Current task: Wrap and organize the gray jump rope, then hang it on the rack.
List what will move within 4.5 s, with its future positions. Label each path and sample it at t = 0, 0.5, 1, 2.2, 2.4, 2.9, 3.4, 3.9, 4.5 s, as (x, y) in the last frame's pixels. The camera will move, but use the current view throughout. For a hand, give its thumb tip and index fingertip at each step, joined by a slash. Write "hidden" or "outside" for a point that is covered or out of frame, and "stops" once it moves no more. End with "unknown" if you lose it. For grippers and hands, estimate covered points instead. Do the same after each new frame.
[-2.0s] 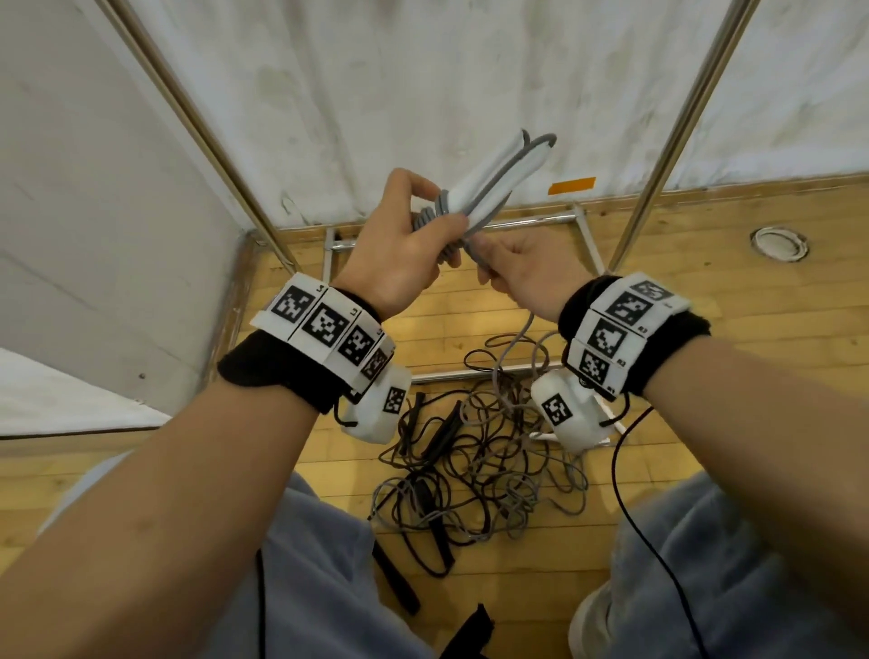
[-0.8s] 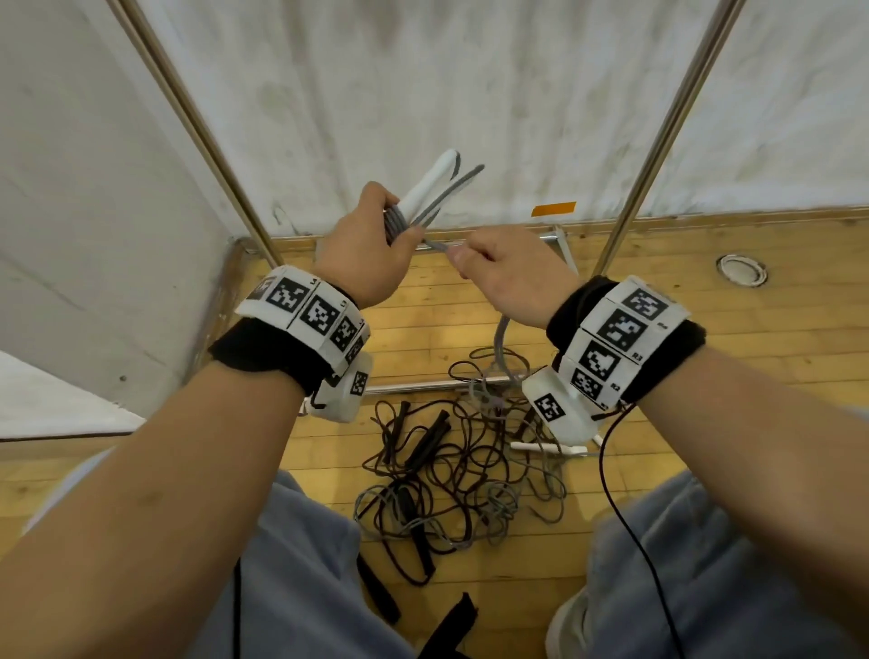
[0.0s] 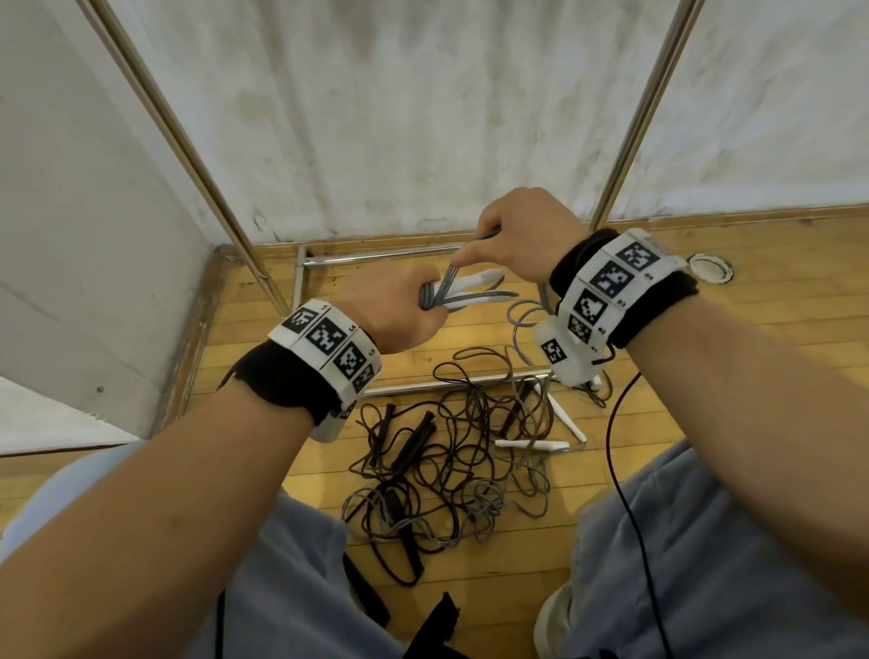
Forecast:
gray jump rope with white handles: (440, 292) (440, 225) (424, 210) (415, 287) (435, 301) (445, 280) (433, 216) (371, 162) (423, 208)
left hand: (447, 305)/(434, 303) (453, 237)/(437, 244) (432, 203)/(421, 208) (415, 297)/(412, 279) (444, 314)/(434, 290) (466, 299)/(468, 289) (448, 215)/(437, 207) (392, 168)/(384, 173) (434, 200)/(425, 227)
right hand: (443, 257)/(490, 258) (458, 239)/(460, 250) (444, 224)/(432, 270) (430, 288)/(443, 314) (442, 257)/(456, 285) (463, 236)/(468, 251) (441, 264)/(436, 272) (441, 277)/(452, 289) (413, 264)/(407, 266)

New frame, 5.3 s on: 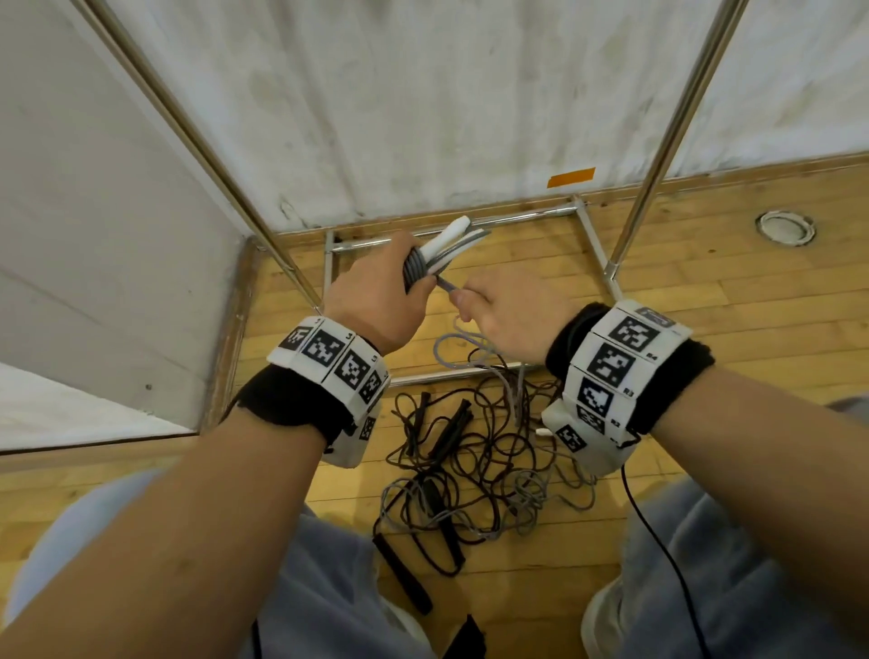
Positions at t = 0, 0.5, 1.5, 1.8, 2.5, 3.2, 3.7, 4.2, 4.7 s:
gray jump rope with white handles: (418, 266) (468, 288) (456, 206) (448, 203) (424, 248) (486, 311) (465, 242) (444, 202) (350, 171)
left hand: (429, 269)/(416, 245) (474, 301)/(466, 284) (488, 205)/(465, 193) (482, 196)/(463, 199) (438, 252)/(421, 228) (513, 326)/(479, 320) (501, 250)/(490, 251) (465, 194)/(452, 192) (373, 162)/(365, 175)
right hand: (449, 285)/(464, 318) (474, 229)/(495, 261) (476, 237)/(474, 243) (442, 274)/(443, 270) (470, 254)/(503, 289) (496, 234)/(513, 257) (505, 233)/(499, 253) (463, 241)/(459, 254) (475, 266)/(475, 280)

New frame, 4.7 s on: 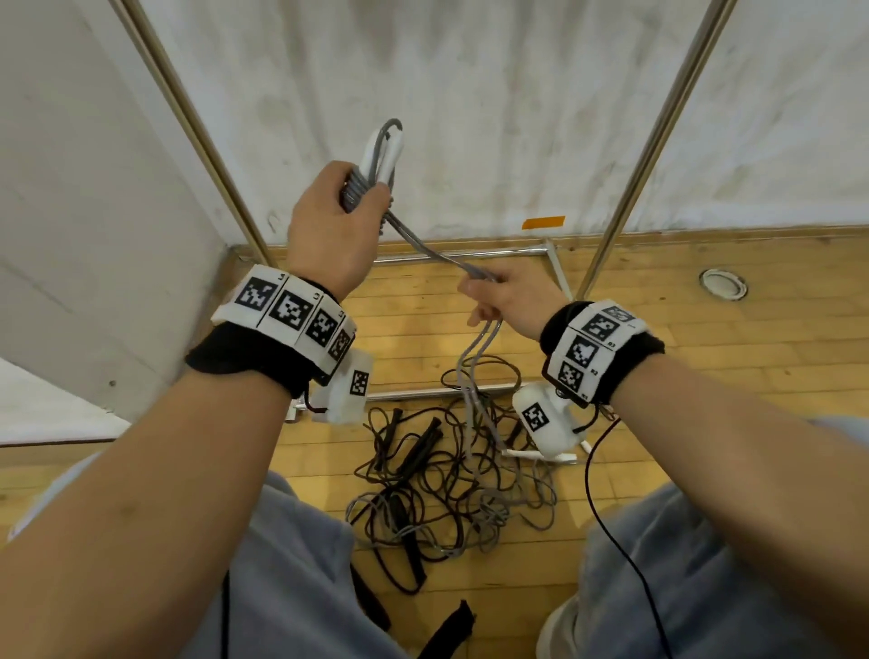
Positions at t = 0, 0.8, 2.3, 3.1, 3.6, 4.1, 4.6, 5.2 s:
gray jump rope with white handles: (361, 187) (426, 303) (416, 231) (411, 293) (454, 316) (424, 245) (409, 242) (435, 310)
left hand: (383, 182)/(374, 192) (440, 317)/(436, 312) (445, 227)/(420, 229) (423, 299)/(407, 287) (487, 331)/(442, 331) (453, 241)/(436, 252) (435, 237)/(415, 222) (452, 324)/(447, 306)
right hand: (461, 283)/(461, 294) (466, 242)/(469, 264) (437, 298)/(427, 310) (448, 296)/(468, 314) (451, 259)/(486, 288) (456, 250)/(450, 273) (444, 284)/(425, 273) (442, 281)/(454, 302)

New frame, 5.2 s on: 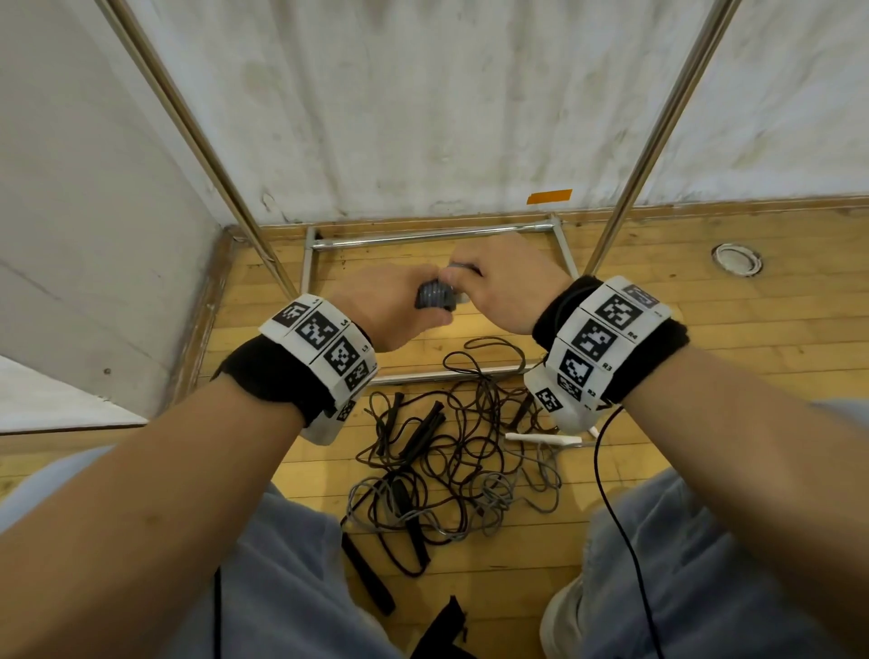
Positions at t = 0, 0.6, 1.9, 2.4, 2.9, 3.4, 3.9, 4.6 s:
gray jump rope with white handles: (434, 295) (436, 241) (435, 241) (433, 226) (441, 213) (435, 204) (433, 205) (430, 251)
left hand: (453, 310)/(447, 290) (480, 242)/(476, 247) (458, 249)/(439, 218) (454, 232)/(431, 215) (461, 212)/(431, 180) (468, 209)/(429, 168) (464, 186)/(441, 166) (456, 206)/(459, 174)
right hand: (441, 264)/(454, 286) (470, 215)/(466, 229) (463, 242)/(452, 264) (464, 232)/(460, 253) (477, 205)/(460, 217) (468, 181)/(461, 193) (475, 170)/(462, 161) (467, 196)/(471, 182)

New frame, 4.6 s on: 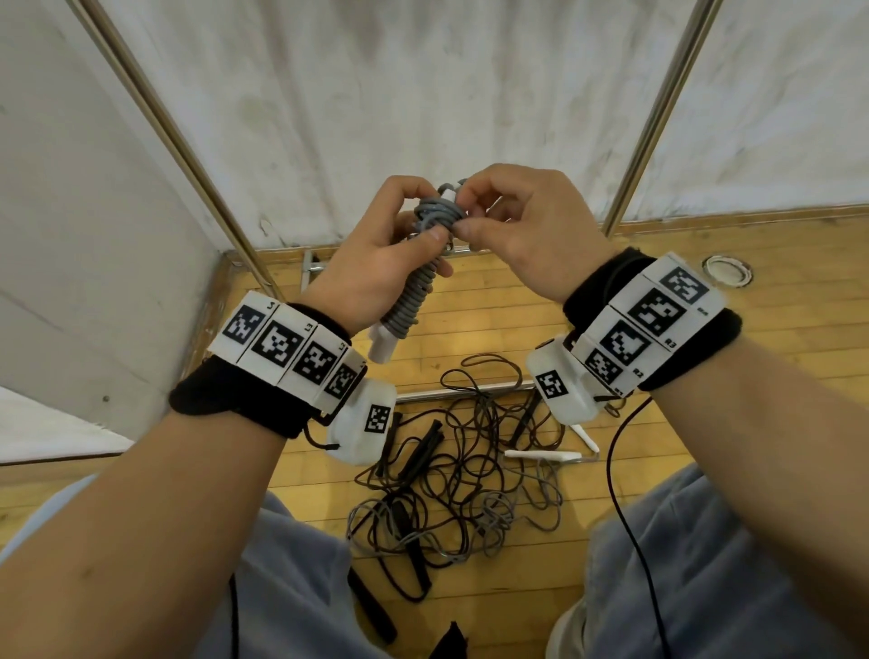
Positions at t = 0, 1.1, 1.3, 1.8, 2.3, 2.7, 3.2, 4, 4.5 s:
gray jump rope with white handles: (418, 276) (422, 279) (422, 279) (430, 272) (427, 266) (418, 234) (420, 236) (411, 238) (422, 279)
left hand: (442, 232)/(443, 203) (447, 212)/(438, 213) (445, 206)/(439, 211) (444, 209)/(446, 208) (419, 214)/(421, 208) (456, 209)/(421, 203) (450, 222)/(437, 212) (448, 218)/(437, 217) (458, 225)/(455, 247)
right hand: (453, 223)/(455, 210) (442, 249)/(449, 223) (439, 241)/(451, 219) (459, 225)/(456, 218) (456, 231)/(460, 232) (462, 222)/(448, 234) (458, 218)/(445, 243) (464, 193)/(452, 216) (482, 189)/(472, 210)

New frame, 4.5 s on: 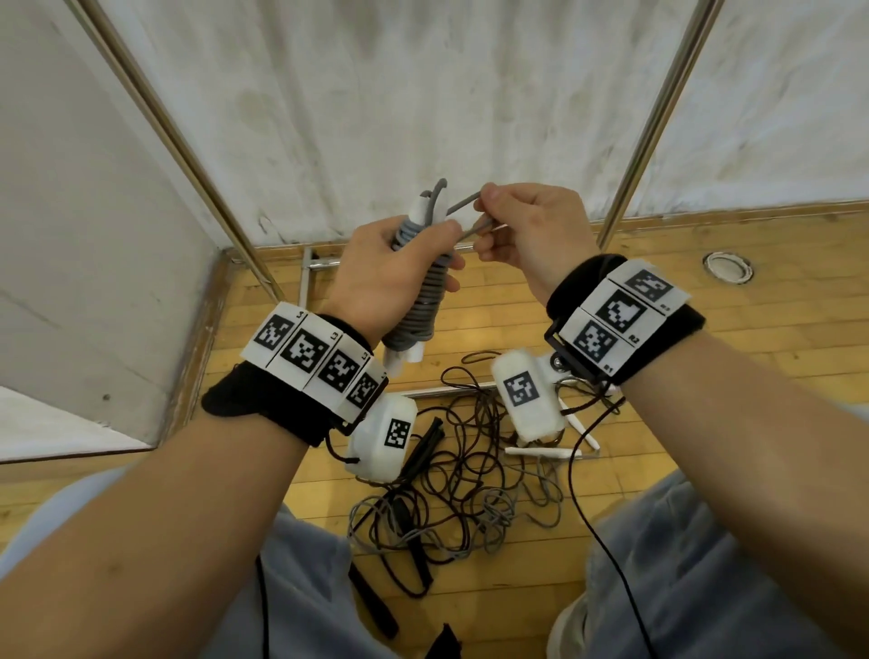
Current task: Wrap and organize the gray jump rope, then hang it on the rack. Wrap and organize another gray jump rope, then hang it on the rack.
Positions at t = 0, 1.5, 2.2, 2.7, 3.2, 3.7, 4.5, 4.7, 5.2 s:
gray jump rope with white handles: (424, 279) hidden outside hidden hidden hidden hidden hidden hidden
gray jump rope with white handles: (494, 510) (494, 510) (494, 510) (494, 510) (512, 442) (501, 413) (462, 314) (413, 315) (385, 330)

